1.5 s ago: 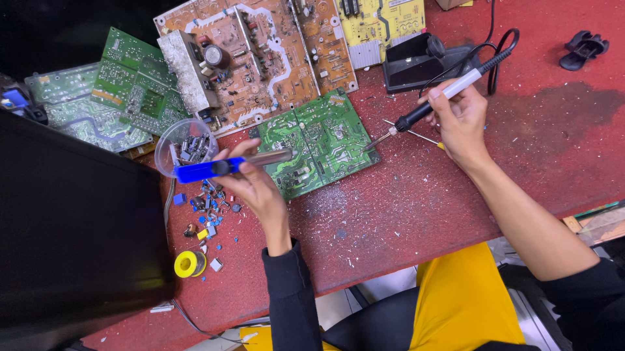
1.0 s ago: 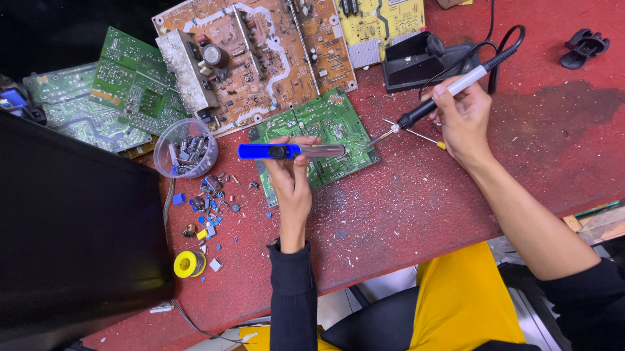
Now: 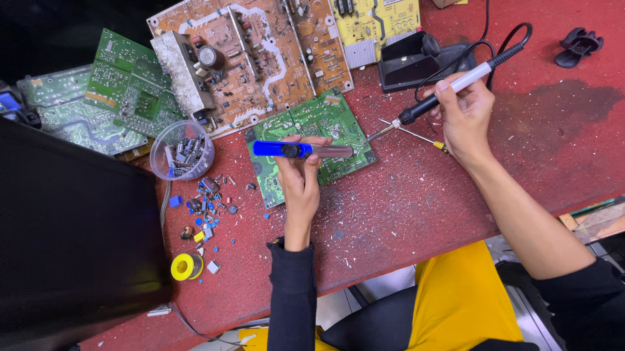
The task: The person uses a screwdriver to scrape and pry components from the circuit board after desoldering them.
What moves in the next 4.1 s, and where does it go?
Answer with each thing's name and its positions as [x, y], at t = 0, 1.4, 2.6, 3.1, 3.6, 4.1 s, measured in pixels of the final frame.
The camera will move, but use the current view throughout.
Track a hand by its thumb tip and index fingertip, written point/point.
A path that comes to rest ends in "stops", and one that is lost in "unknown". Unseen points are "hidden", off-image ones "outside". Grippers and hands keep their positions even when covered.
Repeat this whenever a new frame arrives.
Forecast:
soldering iron: [443, 95] [499, 25] [462, 23] stops
blue and silver desoldering pump: [306, 150] [234, 177] [259, 184] stops
yellow and black screwdriver: [436, 143] [436, 143] [402, 180] [402, 174] [410, 171] [404, 168]
left hand: [312, 154]/[301, 137] [245, 162]/[242, 178] [277, 171]/[263, 180] [279, 172]/[265, 185] [281, 173]/[267, 180] [281, 173]/[268, 180]
right hand: [440, 80]/[442, 83] [504, 9]/[508, 11] [418, 202]/[400, 176] [421, 198]/[402, 167] [426, 192]/[410, 168] [425, 191]/[406, 166]

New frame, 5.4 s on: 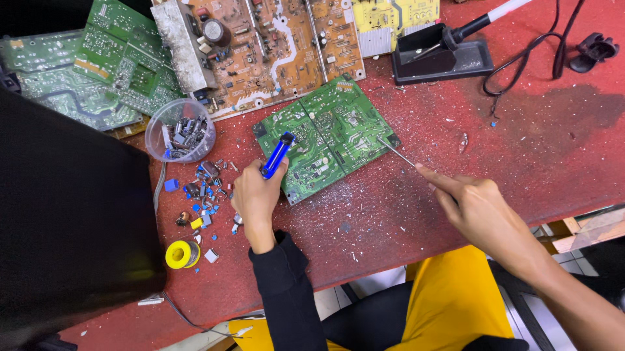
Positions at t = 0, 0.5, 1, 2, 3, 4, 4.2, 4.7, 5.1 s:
soldering iron: [489, 17] [489, 17] [489, 17] [489, 17] [512, 10] [470, 113] [465, 114] stops
blue and silver desoldering pump: [265, 175] [264, 174] [265, 174] [245, 181] stops
yellow and black screwdriver: [420, 169] [432, 169] [413, 175] [374, 153] [310, 144] [323, 145] [311, 146] [321, 145] [318, 146]
left hand: [287, 159]/[271, 173] [283, 160]/[267, 174] [283, 160]/[271, 174] [394, 162]/[415, 147] [279, 142]/[265, 140] [294, 144]/[280, 144] [281, 147]/[265, 147] [293, 145]/[278, 145] [289, 146]/[276, 145]
right hand: [436, 194]/[419, 163] [440, 190]/[431, 164] [421, 194]/[409, 177] [407, 163]/[387, 156] outside [518, 91]/[514, 93] [512, 93]/[508, 93] stops

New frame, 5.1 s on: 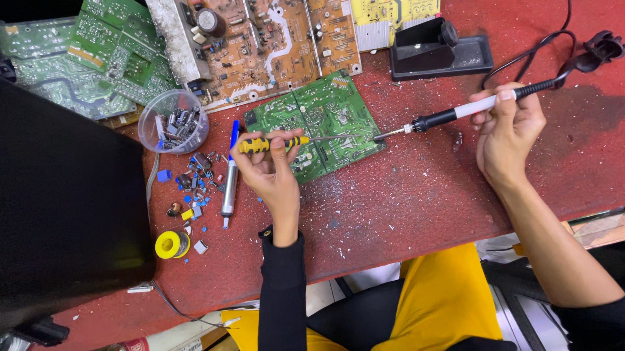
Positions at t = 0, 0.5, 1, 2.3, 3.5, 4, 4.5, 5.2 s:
green circuit board: [314, 128] [314, 128] [314, 128] [314, 128] [314, 128] [314, 128] [314, 128] [316, 140]
soldering iron: [456, 112] [454, 112] [454, 112] [455, 112] [540, 33] [492, 16] [483, 14] [483, 14]
yellow and black screwdriver: [304, 140] [295, 140] [305, 140] [309, 142] [289, 142] [314, 143] [389, 179] [413, 154]
left hand: [274, 139]/[261, 139] [263, 139]/[250, 140] [277, 138]/[263, 139] [280, 139]/[267, 138] [261, 144]/[247, 145] [292, 143]/[275, 143] [389, 188]/[392, 195] [279, 156]/[246, 147]
right hand: [506, 91]/[501, 92] [505, 92]/[502, 92] [507, 91]/[504, 91] [506, 91]/[503, 91] [612, 23]/[596, 21] [516, 13]/[518, 6] [395, 169]/[389, 152] [425, 175]/[407, 150]

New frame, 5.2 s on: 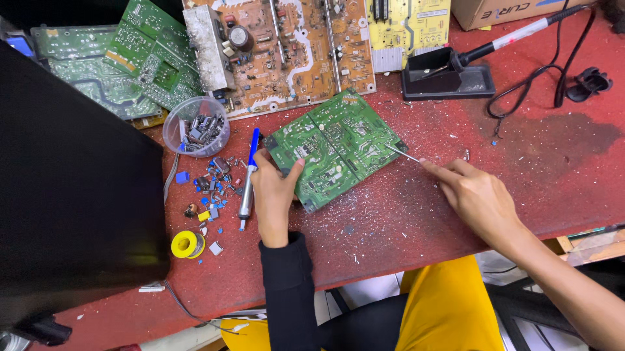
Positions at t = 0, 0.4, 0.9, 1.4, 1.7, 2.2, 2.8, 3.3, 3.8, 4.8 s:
green circuit board: [336, 150] [341, 151] [345, 151] [347, 150] stops
yellow and black screwdriver: [428, 166] [431, 161] [428, 159] [434, 151] [435, 151] [435, 151] [447, 149] [436, 153] [443, 145] [435, 155]
left hand: [302, 162]/[270, 153] [314, 169]/[282, 159] [321, 172]/[292, 166] [313, 149]/[279, 144] [376, 193]/[338, 135] [373, 192]/[342, 139] [372, 194]/[344, 144] [371, 194]/[344, 151] stops
right hand: [439, 185]/[422, 162] [442, 182]/[427, 157] [439, 179]/[425, 156] [443, 167]/[428, 143] [445, 165]/[425, 139] [445, 165]/[425, 140] [451, 159]/[437, 135] [445, 166]/[426, 142] [454, 161]/[434, 136] [440, 166]/[423, 144]

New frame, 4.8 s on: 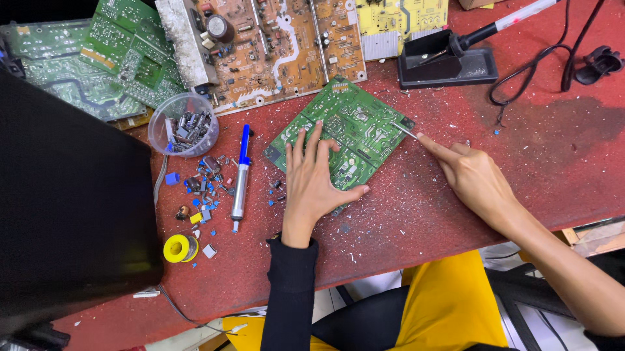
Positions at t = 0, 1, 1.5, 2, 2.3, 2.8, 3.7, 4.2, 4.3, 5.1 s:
green circuit board: [340, 142] [340, 143] [339, 144] [338, 136] [331, 128] [318, 123] stops
yellow and black screwdriver: [433, 148] [436, 141] [436, 151] [452, 147] [439, 159] [444, 166] stops
left hand: [365, 191]/[335, 153] [364, 191]/[335, 154] [365, 190]/[334, 155] [351, 194]/[352, 160] [335, 165]/[326, 159] [299, 147]/[287, 152] [306, 152]/[298, 159] [302, 154]/[296, 161] [302, 154]/[295, 161] [304, 160]/[296, 168]
right hand: [438, 160]/[420, 137] [446, 152]/[423, 131] [439, 157]/[421, 135] [447, 150]/[444, 133] [437, 163]/[433, 154] [374, 124]/[368, 118] [375, 128]/[372, 126] [374, 135]/[375, 131] [372, 136]/[375, 133] [383, 123]/[399, 113]

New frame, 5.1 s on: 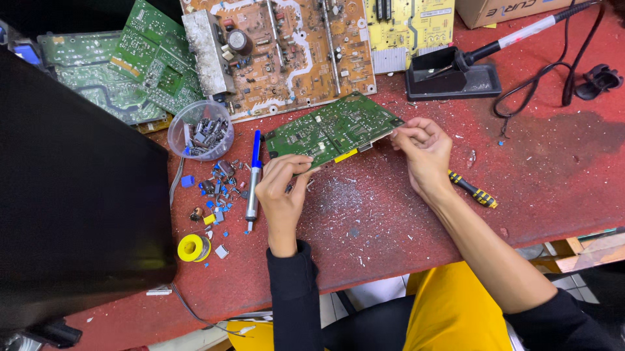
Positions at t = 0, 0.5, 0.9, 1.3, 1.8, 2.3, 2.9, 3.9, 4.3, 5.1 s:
green circuit board: [332, 131] [335, 130] [333, 132] [333, 132] [333, 131] [333, 130] [335, 131] [334, 139] [333, 140] [338, 147]
left hand: [318, 164]/[311, 171] [322, 166]/[314, 171] [319, 166]/[311, 172] [316, 165]/[310, 171] [317, 165]/[309, 171] [318, 167]/[309, 172] [321, 169]/[313, 174] [329, 182]/[319, 185] [330, 184]/[319, 187] [342, 200]/[329, 199]
right hand: [392, 132]/[407, 123] [384, 140]/[392, 131] [386, 135]/[395, 127] [383, 139]/[380, 138] [384, 139]/[378, 144] [382, 135]/[377, 140] [384, 137]/[379, 139] [390, 160]/[389, 151] [389, 159]/[391, 143] [412, 164]/[412, 142]

